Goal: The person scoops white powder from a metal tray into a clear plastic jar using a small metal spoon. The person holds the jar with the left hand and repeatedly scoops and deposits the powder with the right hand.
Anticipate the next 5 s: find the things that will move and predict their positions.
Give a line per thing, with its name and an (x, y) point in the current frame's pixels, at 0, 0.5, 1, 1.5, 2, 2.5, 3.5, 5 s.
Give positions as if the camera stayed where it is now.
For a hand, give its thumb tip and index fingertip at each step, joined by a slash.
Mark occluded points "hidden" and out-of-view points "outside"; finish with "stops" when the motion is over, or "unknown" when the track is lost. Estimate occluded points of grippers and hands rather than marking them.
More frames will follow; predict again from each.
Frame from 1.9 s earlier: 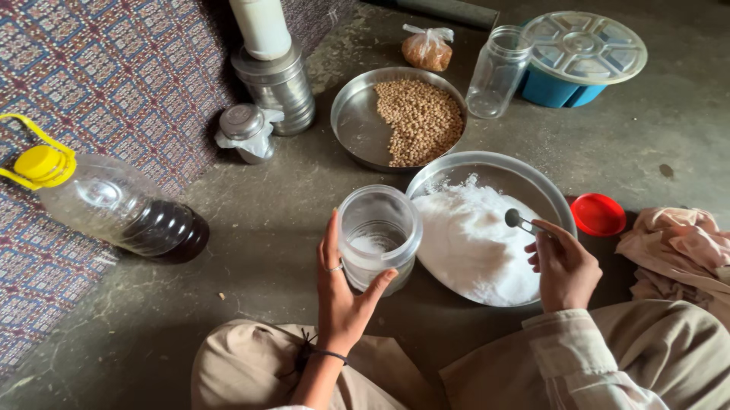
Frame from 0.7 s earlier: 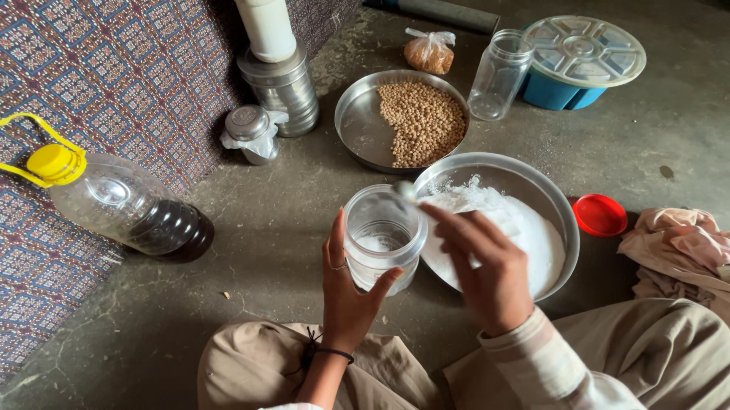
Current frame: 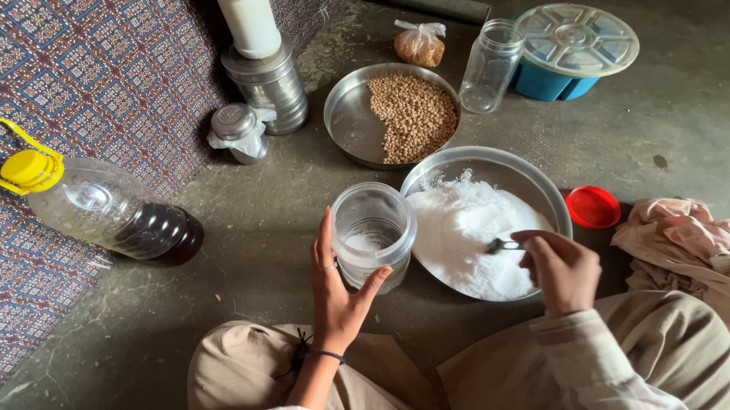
small metal spoon: (504, 245) (504, 214) (387, 215) (523, 225) (487, 233) (475, 187) (480, 219) (504, 211)
right hand: (535, 241)/(521, 234) (546, 228)/(530, 215) (423, 257)/(393, 223) (541, 234)/(537, 221) (509, 245)/(498, 233) (514, 220)/(504, 197) (498, 238)/(490, 222) (516, 229)/(513, 212)

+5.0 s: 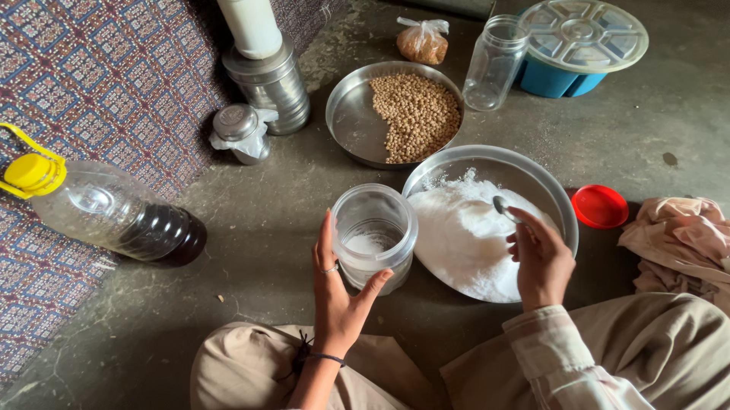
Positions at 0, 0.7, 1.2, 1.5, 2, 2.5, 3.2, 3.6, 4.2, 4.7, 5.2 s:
small metal spoon: (505, 210) (515, 207) (387, 228) (401, 226) (502, 183) (494, 228) (439, 199) (393, 226) (528, 230) (497, 234) (455, 192)
right hand: (518, 227)/(515, 210) (539, 224)/(535, 209) (421, 272)/(387, 242) (435, 274)/(401, 242) (516, 236)/(508, 200) (510, 232)/(518, 230) (475, 220)/(465, 210) (420, 252)/(409, 225) (555, 228)/(554, 232) (528, 234)/(519, 238) (509, 215)/(490, 212)

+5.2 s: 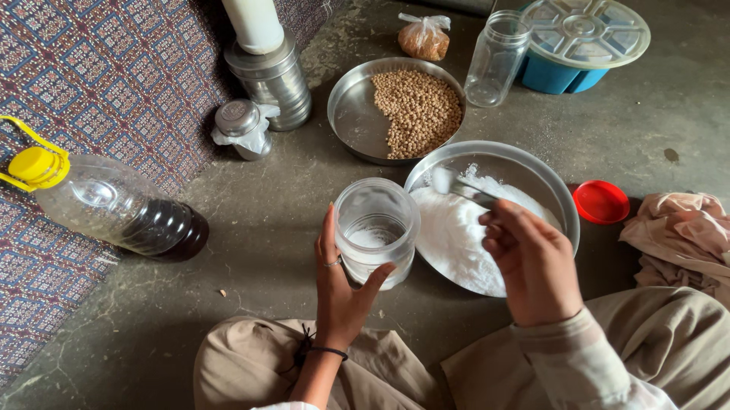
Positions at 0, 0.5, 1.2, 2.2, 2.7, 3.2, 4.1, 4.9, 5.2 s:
small metal spoon: (457, 187) (384, 219) (512, 215) (451, 181) (403, 195) (516, 214) (489, 222) (503, 231) (504, 217)
right hand: (512, 210)/(493, 207) (416, 260)/(392, 221) (529, 224)/(530, 218) (487, 206)/(478, 185) (437, 233)/(423, 198) (540, 217)/(537, 207) (534, 220)/(520, 218) (533, 222)/(533, 218) (534, 217)/(535, 209)

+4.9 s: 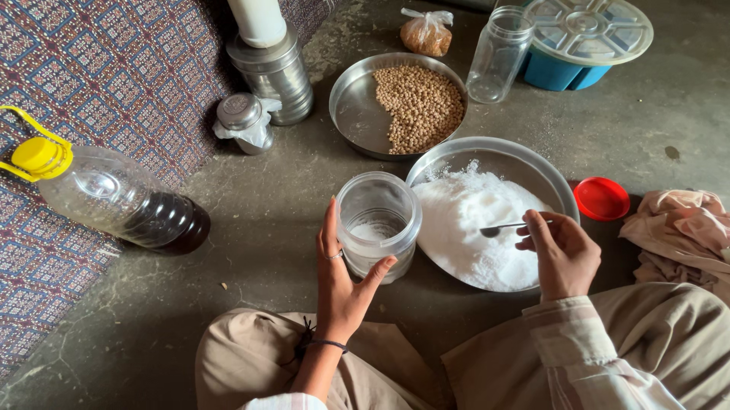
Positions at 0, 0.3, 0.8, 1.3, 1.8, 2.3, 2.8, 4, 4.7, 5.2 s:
small metal spoon: (502, 227) (503, 212) (415, 213) (399, 216) (510, 231) (475, 238) (500, 222) (482, 192) (544, 222) (513, 225)
right hand: (532, 217)/(532, 214) (533, 212)/(534, 204) (443, 228)/(444, 206) (432, 241)/(423, 219) (538, 219)/(534, 212) (496, 235)/(491, 227) (536, 218)/(525, 216) (510, 206)/(512, 189) (561, 214)/(560, 211) (544, 221)/(539, 215)

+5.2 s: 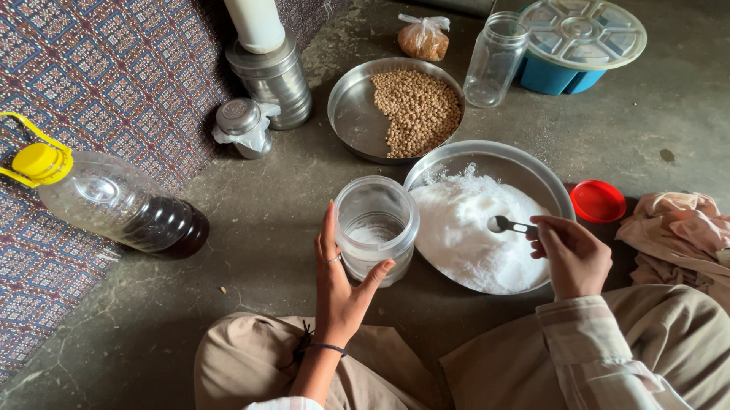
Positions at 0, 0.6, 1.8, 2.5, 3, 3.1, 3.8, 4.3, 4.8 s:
small metal spoon: (512, 227) (393, 199) (509, 227) (509, 214) (503, 225) (505, 223) (401, 199) (478, 203) (476, 227)
right hand: (543, 223)/(538, 217) (429, 227)/(416, 204) (526, 232)/(526, 222) (519, 231)/(521, 214) (524, 231)/(520, 222) (529, 229)/(525, 220) (432, 222)/(417, 195) (498, 218)/(497, 203) (491, 247)/(480, 234)

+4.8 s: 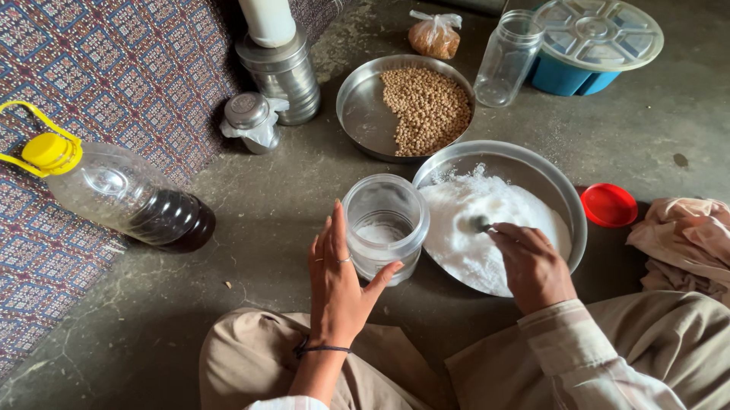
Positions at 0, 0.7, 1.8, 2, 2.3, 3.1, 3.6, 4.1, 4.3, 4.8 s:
small metal spoon: (486, 227) (509, 230) (397, 200) (413, 196) (513, 200) (515, 216) (475, 184) (467, 189) (508, 204) (493, 223)
left hand: (401, 262)/(332, 205) (258, 239)/(268, 233) (401, 263)/(349, 205) stops
right hand: (501, 247)/(490, 233) (533, 234)/(530, 226) (420, 231)/(403, 204) (440, 227)/(428, 201) (533, 209)/(534, 195) (536, 224)/(534, 215) (501, 204)/(500, 181) (499, 213)/(493, 191) (528, 209)/(527, 197) (515, 228)/(506, 217)

